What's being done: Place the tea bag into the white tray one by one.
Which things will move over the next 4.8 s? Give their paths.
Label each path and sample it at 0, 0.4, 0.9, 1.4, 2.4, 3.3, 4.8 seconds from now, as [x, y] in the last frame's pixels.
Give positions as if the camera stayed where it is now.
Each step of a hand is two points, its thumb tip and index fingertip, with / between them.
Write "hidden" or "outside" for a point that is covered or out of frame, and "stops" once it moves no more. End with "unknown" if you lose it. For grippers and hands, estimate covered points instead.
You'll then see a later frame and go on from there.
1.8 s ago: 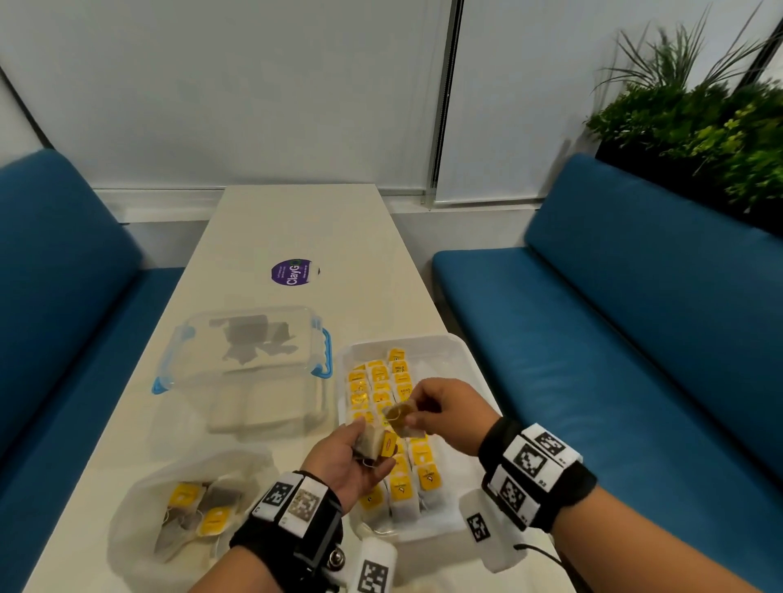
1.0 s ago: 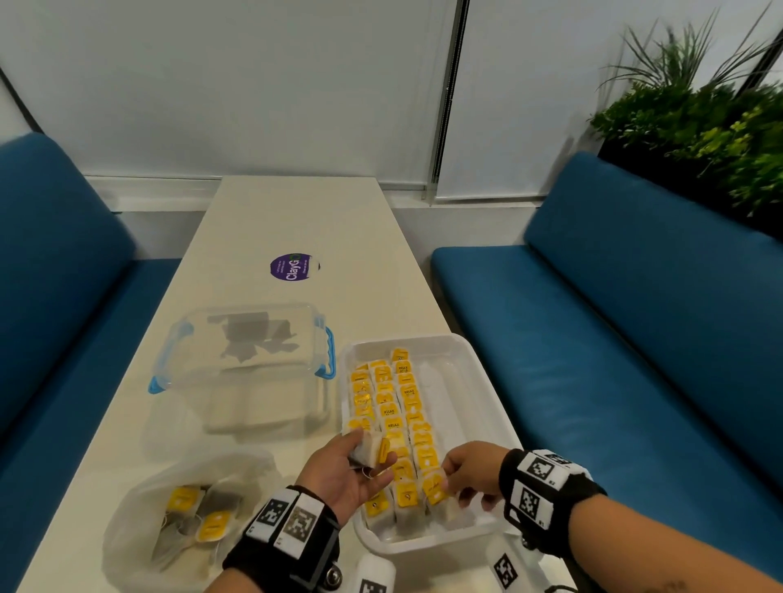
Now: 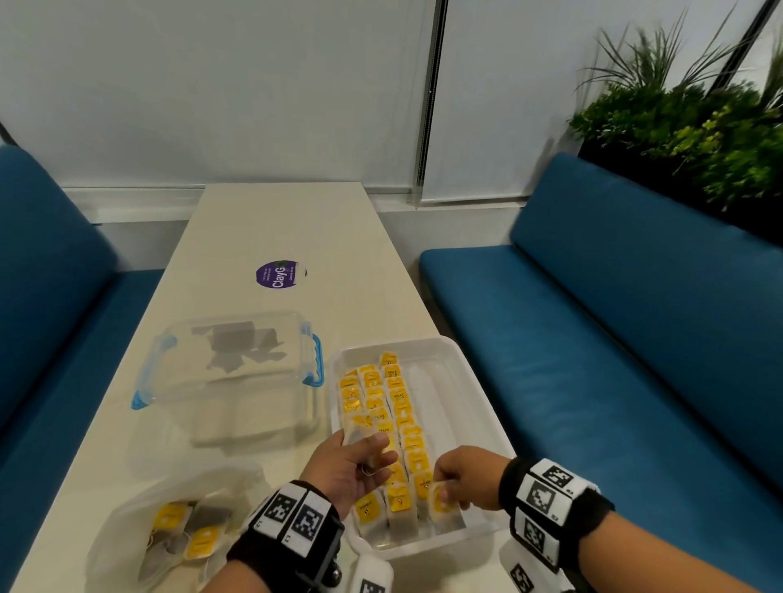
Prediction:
yellow-tagged tea bag: [442, 503] [425, 501] stops
yellow-tagged tea bag: hidden hidden [378, 436] [371, 422] [411, 357] stops
yellow-tagged tea bag: [362, 443] [366, 451] [366, 444] [355, 434] [352, 424] [351, 426] [421, 377]
left hand: [388, 438]/[384, 433] [364, 430]/[377, 434] [365, 418]/[390, 428] [354, 409]/[361, 410] [352, 413]/[362, 416] [350, 416]/[359, 419] [356, 420]/[347, 405]
right hand: [436, 491]/[437, 497] [429, 499]/[426, 491] [384, 436]/[366, 406] [381, 414]/[391, 410] [410, 356]/[413, 357] [421, 368]/[421, 361] [428, 375]/[428, 367]

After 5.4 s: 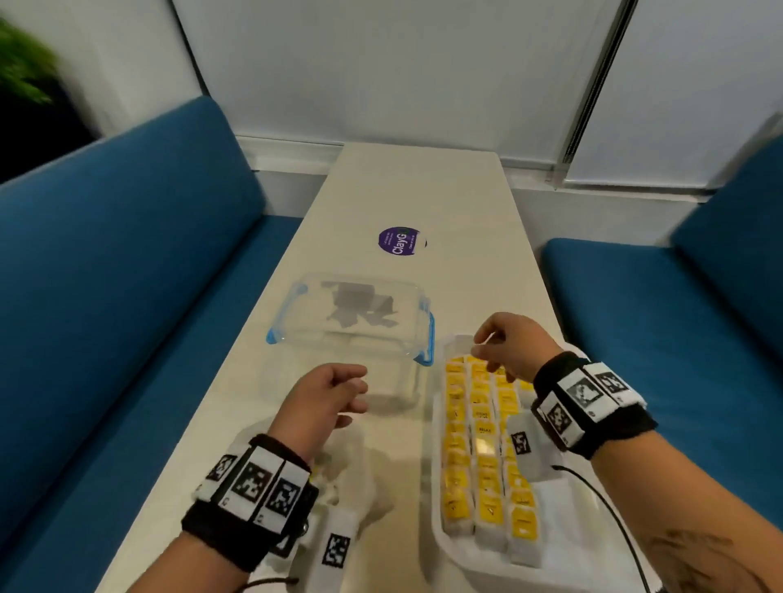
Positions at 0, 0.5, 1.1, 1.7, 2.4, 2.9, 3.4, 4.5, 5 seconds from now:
bunch of tea bags: hidden [265, 445] [273, 487] [362, 411] [430, 410] [432, 425] [415, 410] [363, 423] [312, 456]
yellow-tagged tea bag: hidden hidden hidden hidden hidden [456, 408] [505, 362] [519, 370] [530, 396]
yellow-tagged tea bag: hidden hidden hidden hidden hidden hidden hidden [395, 561] [381, 543]
left hand: [357, 379]/[368, 370] [253, 480]/[261, 431] [238, 487]/[252, 433] [311, 362]/[384, 364] [441, 399]/[441, 393] [449, 396]/[450, 406] [428, 392]/[433, 393] [376, 400]/[381, 401] [324, 429]/[331, 430]
right hand: [472, 349]/[477, 344] [285, 514]/[260, 457] [297, 479]/[274, 475] [349, 387]/[353, 370] [422, 420]/[425, 387] [454, 439]/[444, 391] [512, 357]/[522, 364] [505, 371]/[513, 360] [370, 543]/[371, 520]

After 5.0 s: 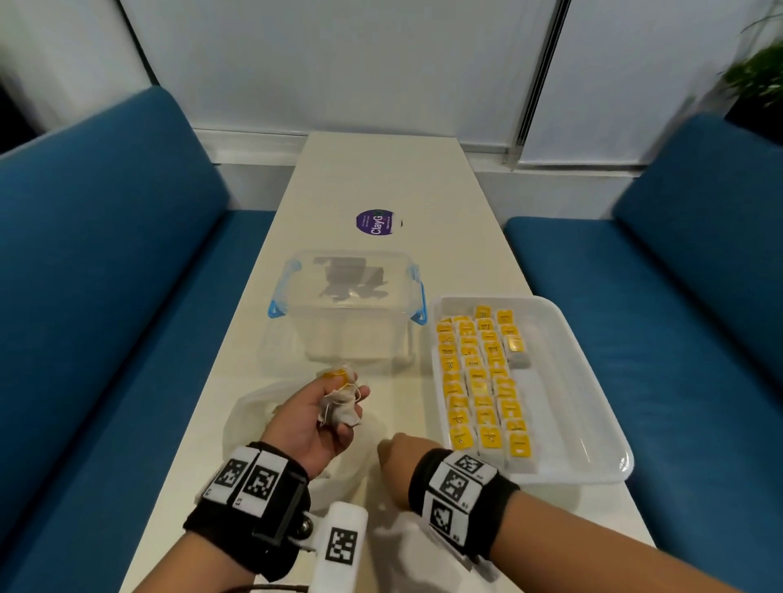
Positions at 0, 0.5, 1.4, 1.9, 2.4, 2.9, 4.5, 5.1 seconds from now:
bunch of tea bags: [340, 400] [352, 407] [436, 337] [436, 341] [433, 350] [439, 358] [454, 366] [460, 375]
yellow-tagged tea bag: [410, 465] [396, 453] [470, 358] [503, 316] [528, 325] [520, 356] [517, 349] [517, 349]
left hand: [348, 377]/[355, 375] [363, 381]/[365, 383] [458, 331]/[451, 332] [449, 327]/[447, 329] [442, 336]/[440, 338] [444, 336]/[450, 342] [452, 372]/[459, 344] [475, 362]/[473, 349]
right hand: [395, 476]/[391, 460] [399, 468]/[399, 450] [465, 352]/[470, 340] [511, 309]/[520, 310] [540, 320]/[539, 320] [525, 356]/[526, 349] [527, 366]/[528, 357] [471, 356]/[477, 342]

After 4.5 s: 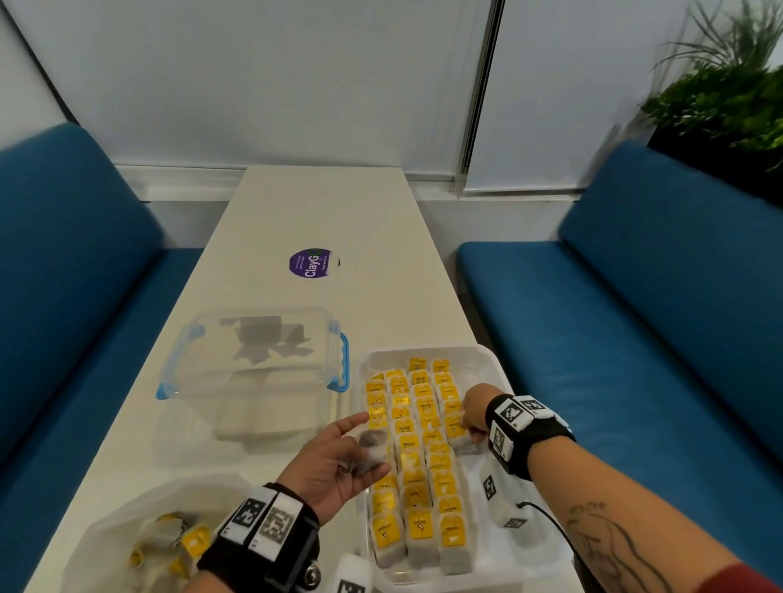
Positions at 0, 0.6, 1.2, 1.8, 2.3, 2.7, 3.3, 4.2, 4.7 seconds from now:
bunch of tea bags: [372, 446] [377, 459] [373, 470] [364, 458] [354, 464] [358, 464] hidden hidden hidden
yellow-tagged tea bag: hidden [391, 445] [398, 442] [468, 422] [472, 453] [457, 432] hidden hidden hidden
yellow-tagged tea bag: hidden hidden hidden hidden hidden hidden [371, 462] [398, 447] [390, 439]
left hand: [369, 454]/[378, 418] [393, 442]/[392, 424] [386, 436]/[390, 423] [376, 434]/[382, 427] [366, 442]/[372, 436] [366, 438]/[385, 441] [369, 423]/[403, 439] [376, 427]/[376, 414] [382, 415]/[398, 404]
right hand: [465, 424]/[464, 416] [387, 436]/[390, 423] [420, 427]/[402, 421] [463, 416]/[467, 416] [477, 448]/[470, 439] [464, 430]/[465, 425] [381, 455]/[375, 425] [392, 429]/[407, 429] [391, 433]/[395, 401]

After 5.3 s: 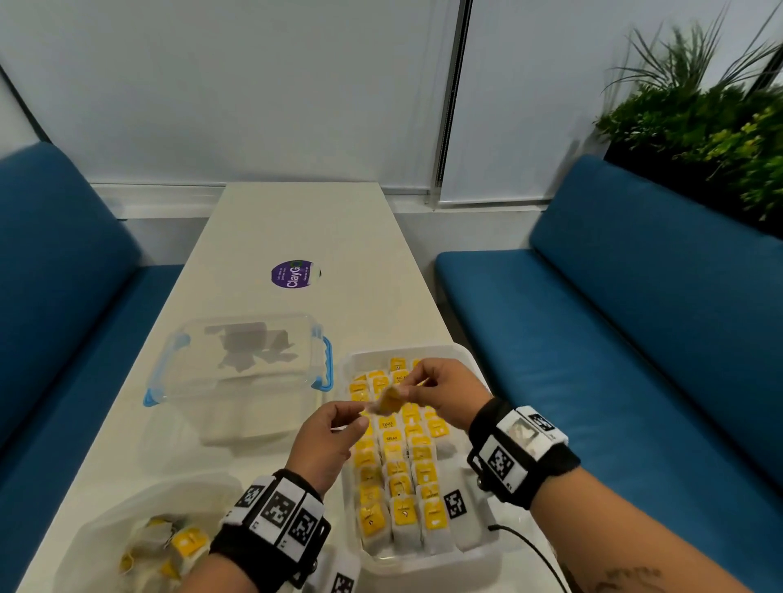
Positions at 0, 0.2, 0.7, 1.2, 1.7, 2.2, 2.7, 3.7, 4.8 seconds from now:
yellow-tagged tea bag: [388, 401] [420, 405] [459, 459] [446, 445] stops
bunch of tea bags: [164, 549] [164, 549] [164, 549] [164, 549] [164, 549] [140, 589] outside [172, 461] [369, 443]
left hand: [366, 417]/[367, 410] [355, 421]/[361, 413] [359, 431]/[365, 424] [360, 431]/[367, 425] [153, 473]/[165, 458] [89, 582]/[132, 506] outside/[116, 517] [132, 452]/[134, 432] [368, 398]/[394, 405]
right hand: [391, 390]/[406, 392] [421, 386]/[435, 391] [464, 434]/[458, 439] [445, 433]/[446, 431] [289, 424]/[291, 413] outside/[129, 552] outside [162, 482]/[169, 436] [422, 396]/[422, 393]

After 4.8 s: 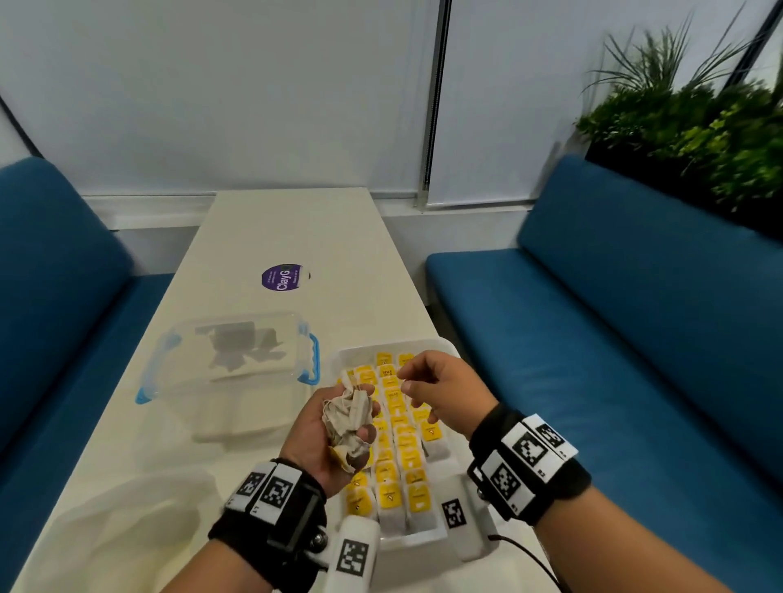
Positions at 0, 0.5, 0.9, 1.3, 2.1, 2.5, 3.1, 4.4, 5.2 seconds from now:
bunch of tea bags: [349, 425] [304, 448] [305, 457] [358, 449] [339, 442] [338, 447] [341, 452] [346, 461] [332, 467]
yellow-tagged tea bag: hidden [363, 449] [372, 428] [383, 425] [417, 397] [446, 439] [431, 442] [428, 448] [428, 448]
yellow-tagged tea bag: hidden hidden hidden hidden hidden hidden hidden [365, 403] [407, 433]
left hand: [349, 385]/[373, 390] [305, 409]/[328, 412] [309, 421]/[328, 426] [367, 417]/[383, 420] [341, 414]/[356, 415] [339, 417]/[349, 413] [347, 422]/[361, 427] [358, 414]/[362, 426] [340, 424]/[352, 436]
right hand: [401, 383]/[400, 379] [367, 457]/[363, 449] [382, 422]/[374, 411] [379, 404]/[371, 387] [412, 375]/[425, 387] [457, 431]/[444, 432] [436, 432]/[431, 425] [381, 415]/[351, 384] [404, 422]/[426, 419]

